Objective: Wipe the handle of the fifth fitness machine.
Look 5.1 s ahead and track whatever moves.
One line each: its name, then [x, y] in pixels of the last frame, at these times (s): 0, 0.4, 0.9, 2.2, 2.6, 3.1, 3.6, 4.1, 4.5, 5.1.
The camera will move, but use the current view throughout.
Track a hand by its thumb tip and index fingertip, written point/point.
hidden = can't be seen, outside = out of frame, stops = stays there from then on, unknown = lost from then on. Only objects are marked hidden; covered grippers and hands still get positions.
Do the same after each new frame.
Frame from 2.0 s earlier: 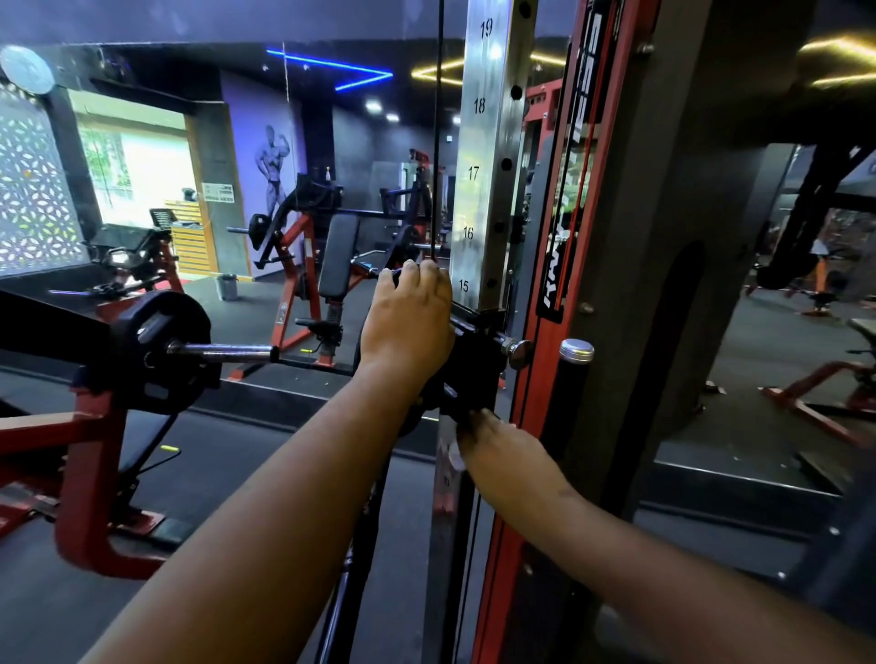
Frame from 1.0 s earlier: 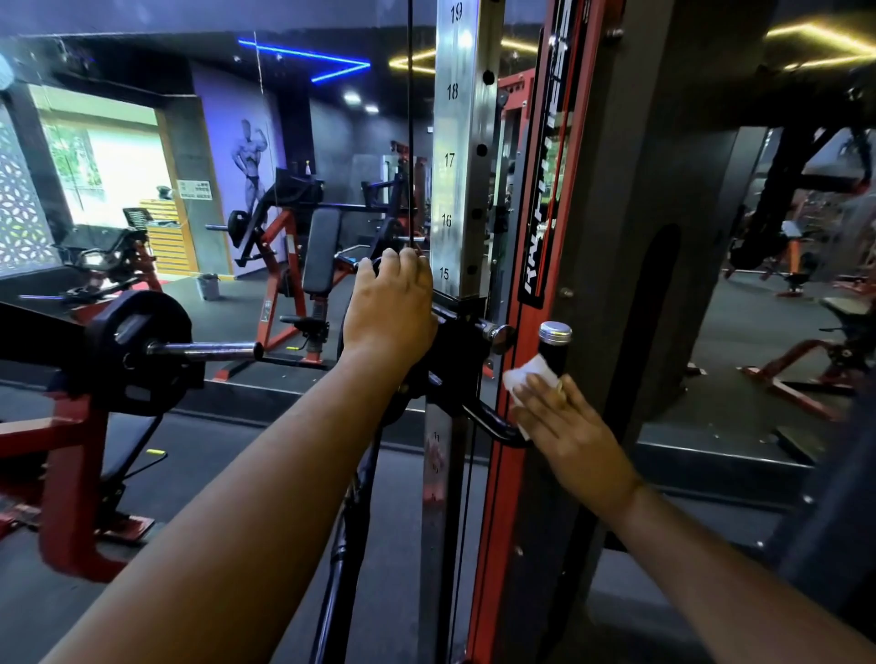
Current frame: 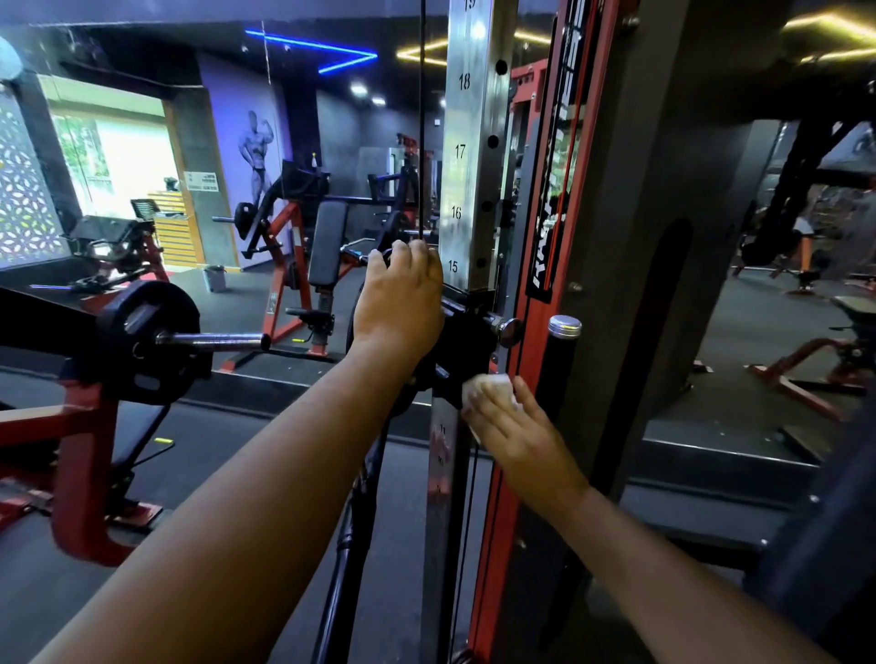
white wet wipe: [489, 393] [495, 404] [533, 346] [583, 344] [571, 385] [556, 427] [541, 420] [523, 413] hidden hidden
right hand: [499, 427]/[475, 407] [479, 432]/[482, 437] [548, 393]/[524, 364] [577, 347]/[578, 325] [577, 383]/[566, 363] [562, 426]/[553, 404] [572, 383]/[528, 394] [548, 399]/[522, 408] [548, 366]/[528, 380] [547, 412]/[544, 396]

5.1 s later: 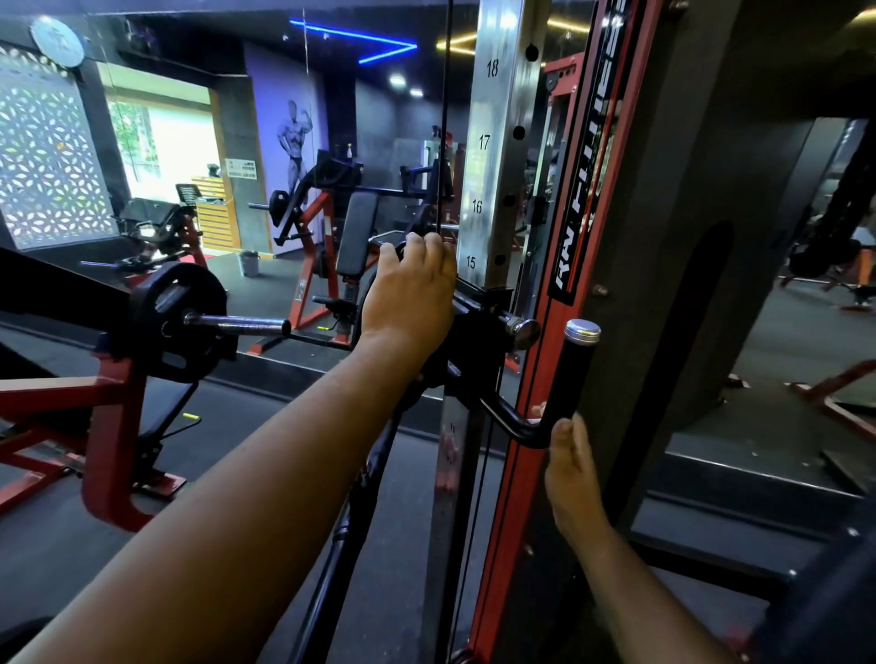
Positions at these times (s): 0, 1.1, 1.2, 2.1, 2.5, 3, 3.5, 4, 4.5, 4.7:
white wet wipe: hidden hidden [565, 449] [555, 381] [509, 374] [520, 419] [542, 392] [666, 563] outside outside
left hand: [449, 295]/[438, 236] [450, 295]/[437, 236] [451, 296]/[437, 237] [454, 297]/[441, 236] [448, 295]/[437, 240] [444, 298]/[436, 239] [450, 300]/[441, 242] [616, 485]/[614, 410] outside outside
right hand: [558, 419]/[558, 402] [586, 388]/[560, 381] [573, 417]/[549, 412] [568, 409]/[539, 386] [498, 404]/[489, 388] [533, 450]/[528, 448] [541, 427]/[529, 418] [677, 549]/[650, 516] outside outside

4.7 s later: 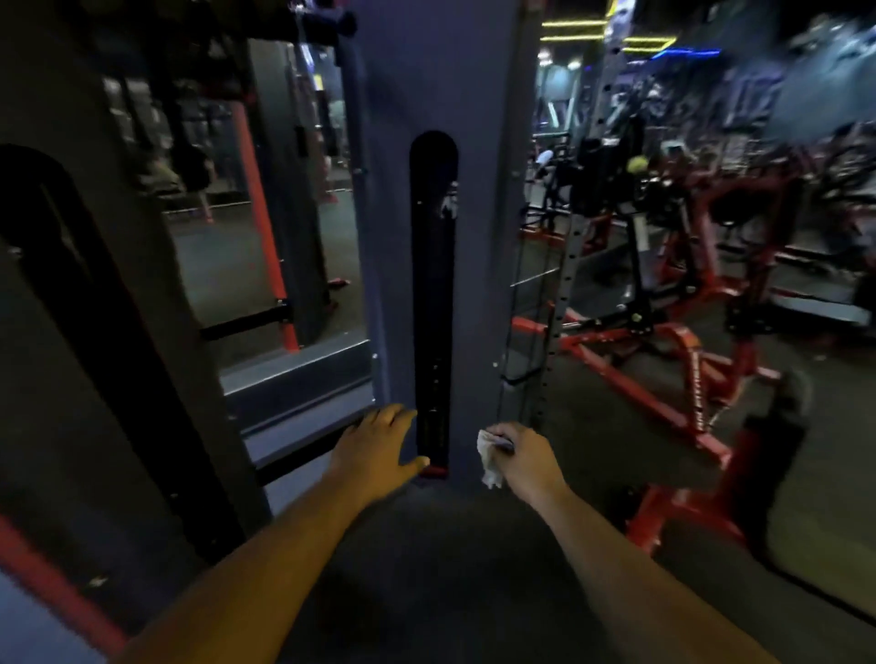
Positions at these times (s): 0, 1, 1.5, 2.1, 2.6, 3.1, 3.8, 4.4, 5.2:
white wet wipe: [490, 456] [594, 234] [608, 151] [623, 154] [626, 154] [626, 155] [618, 183] [609, 151] [587, 203]
left hand: [430, 456]/[413, 402] [553, 235]/[555, 206] [598, 173]/[608, 133] [596, 169]/[618, 131] [600, 170]/[620, 131] [583, 177]/[601, 145] [591, 179]/[603, 143] [590, 185]/[601, 146] [571, 202]/[586, 174]
right hand: [497, 455]/[491, 456] [595, 233]/[594, 229] [611, 167]/[612, 146] [621, 162]/[626, 146] [618, 161]/[620, 149] [621, 160]/[612, 156] [611, 187]/[606, 184] [616, 160]/[607, 149] [584, 212]/[586, 199]

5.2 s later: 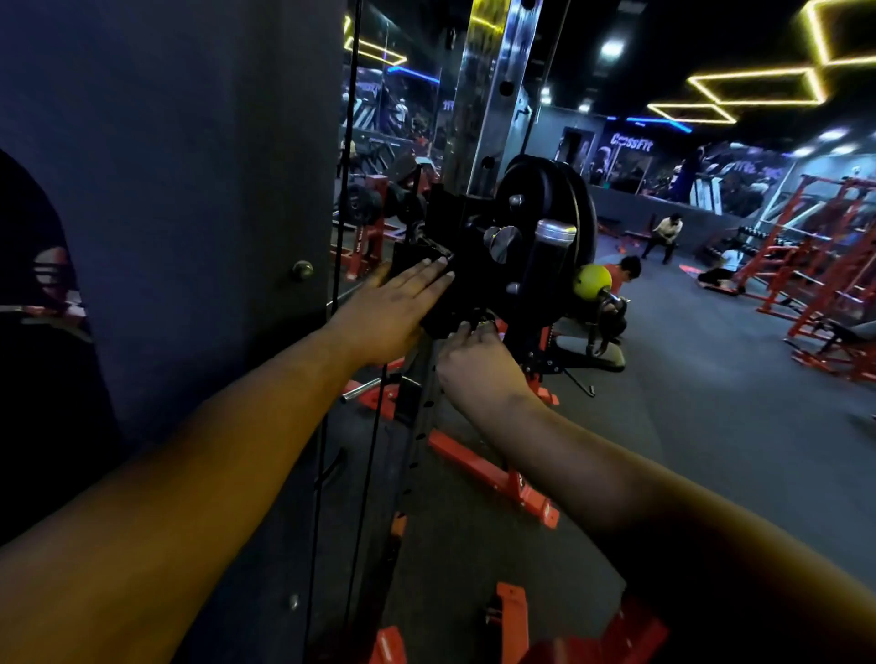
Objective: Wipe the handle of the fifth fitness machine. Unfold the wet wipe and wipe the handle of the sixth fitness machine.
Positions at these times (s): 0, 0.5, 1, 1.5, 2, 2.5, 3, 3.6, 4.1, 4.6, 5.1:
white wet wipe: [458, 337] [505, 323] [538, 260] [567, 300] [514, 372] [518, 364] [529, 328] [519, 501] outside outside outside
left hand: [420, 327]/[446, 268] [440, 342]/[467, 278] [436, 353]/[459, 289] [436, 361]/[457, 297] [434, 363]/[454, 301] [434, 370]/[453, 307] [434, 380]/[458, 320] [473, 500]/[486, 428] outside outside outside
right hand: [458, 358]/[453, 325] [514, 363]/[487, 344] [552, 291]/[523, 263] [568, 329]/[577, 287] [510, 365]/[495, 347] [520, 359]/[503, 346] [548, 354]/[534, 316] [536, 509]/[518, 490] outside outside outside

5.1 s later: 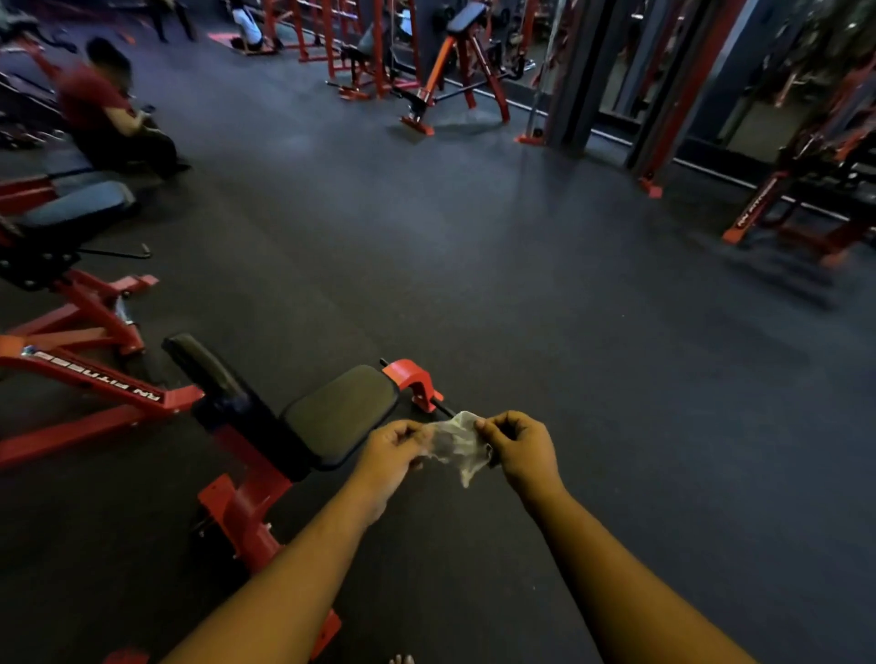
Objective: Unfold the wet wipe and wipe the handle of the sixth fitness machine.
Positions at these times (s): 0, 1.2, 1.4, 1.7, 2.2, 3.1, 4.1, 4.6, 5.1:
white wet wipe: [458, 445] [535, 242] [512, 211] [500, 190] [484, 170] [353, 120] [207, 139] [79, 162] outside
left hand: [428, 435]/[432, 438] [529, 225]/[528, 227] [496, 210]/[497, 211] [478, 171]/[481, 185] [482, 165]/[480, 169] [342, 110]/[344, 118] [201, 137]/[197, 143] [67, 160]/[67, 167] outside
right hand: [478, 424]/[484, 438] [533, 226]/[531, 228] [520, 205]/[522, 207] [506, 177]/[502, 180] [484, 157]/[484, 169] [351, 109]/[350, 112] [212, 134]/[191, 131] [81, 149]/[69, 160] outside

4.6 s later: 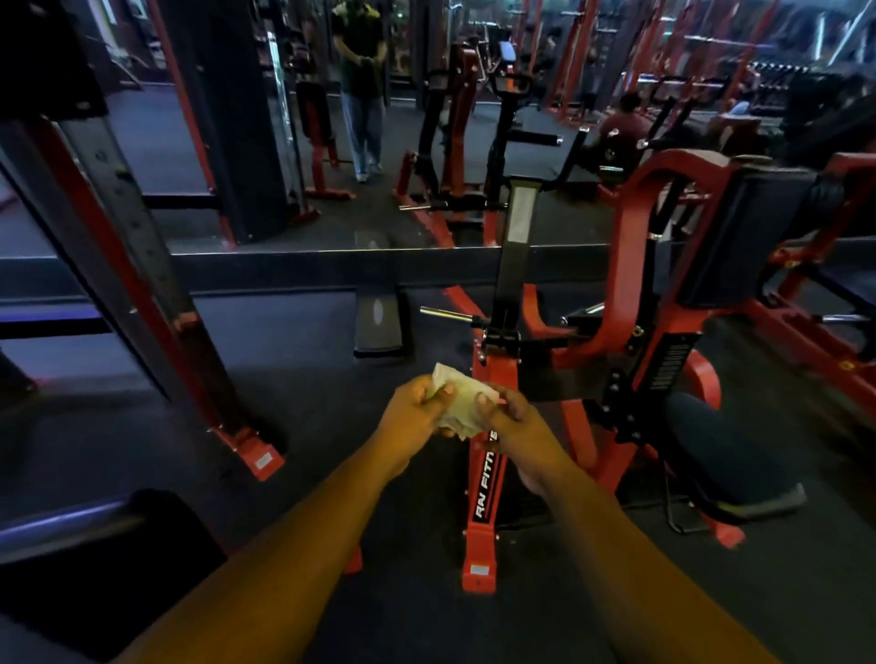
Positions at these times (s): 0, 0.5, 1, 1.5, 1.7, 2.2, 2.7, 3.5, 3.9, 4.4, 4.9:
white wet wipe: [463, 401] [435, 303] [474, 235] [482, 200] [483, 186] [521, 165] [586, 142] [572, 138] [577, 154] [574, 134] [575, 133]
left hand: [450, 386]/[453, 389] [428, 286]/[431, 293] [464, 228]/[463, 225] [481, 184]/[483, 190] [486, 171]/[488, 176] [503, 148]/[500, 156] [544, 143]/[548, 129] [548, 143]/[542, 137] stops
right hand: [476, 400]/[477, 391] [447, 306]/[453, 295] [481, 236]/[478, 238] [491, 190]/[486, 194] [486, 175]/[482, 183] [527, 159]/[526, 164] [590, 138]/[590, 139] [581, 125]/[569, 141] [572, 159]/[579, 152] [572, 143]/[568, 138] [576, 141]/[573, 132]

